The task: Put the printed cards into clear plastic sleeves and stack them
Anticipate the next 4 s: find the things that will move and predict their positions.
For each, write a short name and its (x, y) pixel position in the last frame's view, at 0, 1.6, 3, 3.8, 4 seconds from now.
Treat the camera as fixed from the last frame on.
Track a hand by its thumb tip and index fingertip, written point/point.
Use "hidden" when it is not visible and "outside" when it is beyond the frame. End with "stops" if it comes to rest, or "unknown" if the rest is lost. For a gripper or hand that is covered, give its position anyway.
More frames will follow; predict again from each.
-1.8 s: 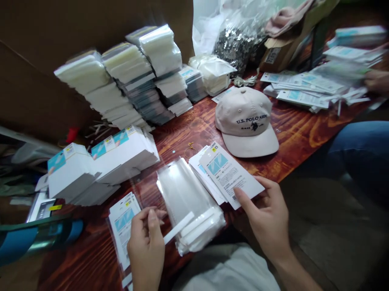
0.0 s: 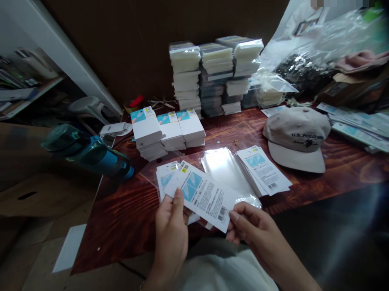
white and blue printed card: (201, 196) (176, 184) (172, 181) stops
white and blue printed card: (265, 169) (264, 170) (255, 215) (221, 206) (217, 201)
clear plastic sleeve: (226, 174) (226, 174) (227, 194) (180, 184) (175, 177)
left hand: (180, 189)/(184, 182) (185, 186)/(181, 192) (215, 186)/(215, 187) (188, 191)/(183, 186) (191, 193)/(185, 190)
right hand: (229, 212)/(230, 221) (273, 186)/(279, 181) (280, 213)/(267, 202) (248, 221)/(238, 220) (243, 216)/(233, 205)

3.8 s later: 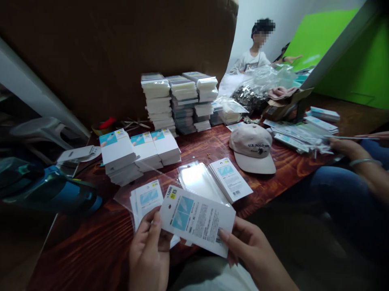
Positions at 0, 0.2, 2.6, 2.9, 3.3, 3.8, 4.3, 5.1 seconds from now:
white and blue printed card: (198, 221) (194, 216) (153, 207) (153, 202) stops
clear plastic sleeve: (155, 206) (150, 199) (155, 213) (153, 209) stops
white and blue printed card: (231, 179) (231, 179) (228, 179) (231, 180) (241, 174) (230, 222) (236, 224) (240, 224)
clear plastic sleeve: (198, 179) (198, 179) (198, 179) (222, 181) (232, 166) (229, 169) (231, 182) (241, 186)
left hand: (164, 211)/(160, 207) (167, 213)/(163, 211) (150, 211)/(135, 206) (198, 192)/(188, 206) (195, 192)/(193, 205) (187, 191)/(186, 193) (200, 199)/(202, 202) (204, 204)/(201, 222)
right hand: (221, 230)/(214, 232) (215, 226)/(209, 218) (236, 192)/(246, 185) (243, 187)/(251, 181) (252, 182)/(261, 177) (247, 213)/(238, 204) (253, 220)/(245, 214) (258, 220)/(250, 213)

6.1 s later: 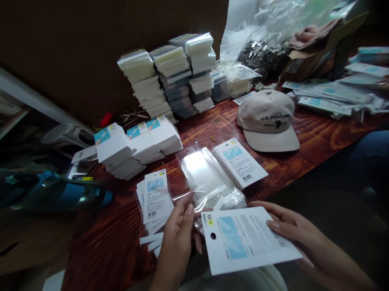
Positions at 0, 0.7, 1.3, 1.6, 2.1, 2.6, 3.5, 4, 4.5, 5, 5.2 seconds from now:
white and blue printed card: (249, 238) (251, 239) (225, 218) (214, 218) (203, 211) (155, 200) (157, 192) stops
clear plastic sleeve: (201, 190) (201, 198) (209, 215) (200, 221) (203, 217) (157, 206) (157, 198) stops
white and blue printed card: (241, 162) (241, 162) (241, 162) (241, 162) (241, 162) (240, 163) (248, 172) (231, 225) (233, 231) (229, 215) (217, 208)
clear plastic sleeve: hidden hidden hidden hidden (189, 187) (189, 187) (215, 161) (185, 187) (117, 215) (141, 202) (146, 199)
left hand: (196, 205)/(193, 195) (186, 211)/(199, 208) (188, 216)/(195, 211) (171, 215)/(174, 207) (209, 235)/(217, 239) (145, 207)/(134, 200) (193, 178)/(193, 181) (172, 186)/(175, 182) (154, 195)/(162, 192) (160, 192)/(163, 187) (163, 194)/(166, 189)
right hand: (264, 218)/(250, 204) (266, 222)/(255, 205) (250, 220)/(251, 202) (246, 226)/(241, 227) (231, 228)/(227, 227) (248, 178)/(265, 164) (273, 177)/(271, 165) (259, 222)/(245, 202) (255, 220)/(242, 197) (249, 204)/(242, 186) (238, 201)/(234, 184)

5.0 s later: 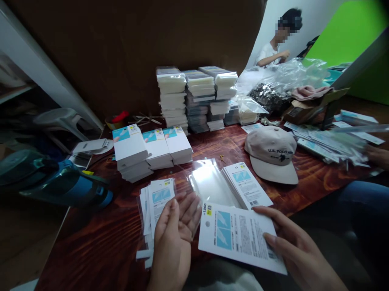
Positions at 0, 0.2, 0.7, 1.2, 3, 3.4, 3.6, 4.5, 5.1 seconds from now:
white and blue printed card: (241, 237) (229, 228) (238, 240) (224, 225) (165, 208) (162, 202) stops
clear plastic sleeve: (185, 209) (187, 206) (188, 220) (208, 228) (166, 219) (165, 212) stops
white and blue printed card: (248, 186) (248, 186) (248, 186) (248, 186) (248, 186) (248, 186) (248, 187) (243, 229) (218, 218)
clear plastic sleeve: hidden hidden hidden hidden (213, 197) (213, 197) (212, 191) (199, 206) (206, 219)
left hand: (178, 201)/(181, 197) (181, 203)/(183, 199) (179, 208)/(181, 203) (193, 212)/(193, 209) (168, 212)/(163, 210) (181, 203)/(166, 197) (206, 190)/(200, 196) (194, 194)/(188, 195) (191, 209)/(186, 201)
right hand: (265, 229)/(255, 209) (255, 223)/(248, 206) (258, 228)/(248, 210) (251, 228)/(249, 208) unknown

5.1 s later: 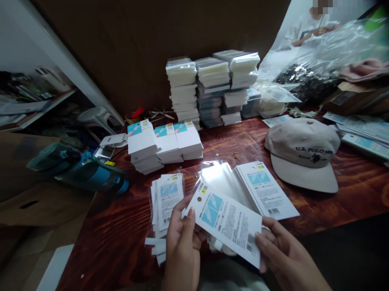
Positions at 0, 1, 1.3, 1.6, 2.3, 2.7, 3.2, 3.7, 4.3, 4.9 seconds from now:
white and blue printed card: (224, 220) (179, 195) (172, 199) stops
clear plastic sleeve: (210, 218) (184, 205) (173, 208) (170, 206) stops
white and blue printed card: (266, 190) (266, 190) (266, 190) (274, 190) (280, 190) (249, 233) (231, 227) (223, 220) (213, 221) (214, 210)
clear plastic sleeve: hidden (222, 194) (222, 194) (222, 193) (210, 180) (218, 213) (214, 230) (216, 225) (212, 224) (218, 216)
left hand: (194, 207)/(190, 198) (174, 210)/(168, 203) (172, 204)/(161, 199) (217, 196)/(208, 202) (209, 192)/(211, 189) (204, 203)/(209, 199) (190, 217)/(202, 213) (197, 224)/(207, 218) (203, 219)/(205, 205) (195, 218)/(198, 210)
right hand: (256, 233)/(251, 223) (261, 227)/(263, 215) (278, 209)/(296, 201) (283, 210)/(299, 202) (300, 209)/(303, 201) (273, 230)/(267, 218) (262, 234)/(266, 219) (249, 231)/(254, 217) (246, 231)/(250, 216) (243, 237)/(261, 231)

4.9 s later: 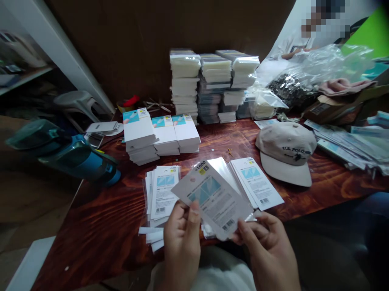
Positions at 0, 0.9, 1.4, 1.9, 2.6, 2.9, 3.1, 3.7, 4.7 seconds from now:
white and blue printed card: (212, 199) (173, 187) (169, 186) stops
clear plastic sleeve: (216, 204) (173, 197) (168, 193) stops
white and blue printed card: (257, 183) (257, 183) (274, 180) (271, 180) (230, 231) (221, 229) (215, 226) (209, 210) (199, 195)
clear plastic sleeve: hidden (219, 190) (219, 190) (220, 194) (179, 196) (175, 197) (172, 197) (169, 196) (202, 199)
left hand: (198, 203)/(199, 197) (184, 186)/(176, 184) (207, 189)/(202, 187) (210, 189)/(213, 180) (172, 191)/(174, 191) (157, 195)/(161, 195) (156, 196)/(159, 196) (159, 197)/(163, 195) (197, 201)/(198, 195)
right hand: (240, 220)/(253, 216) (259, 196)/(273, 188) (272, 194)/(297, 189) (271, 195)/(294, 186) (248, 221)/(243, 208) (239, 220)/(237, 205) (233, 219)/(233, 204) (226, 209)/(229, 195) (229, 207)/(234, 198)

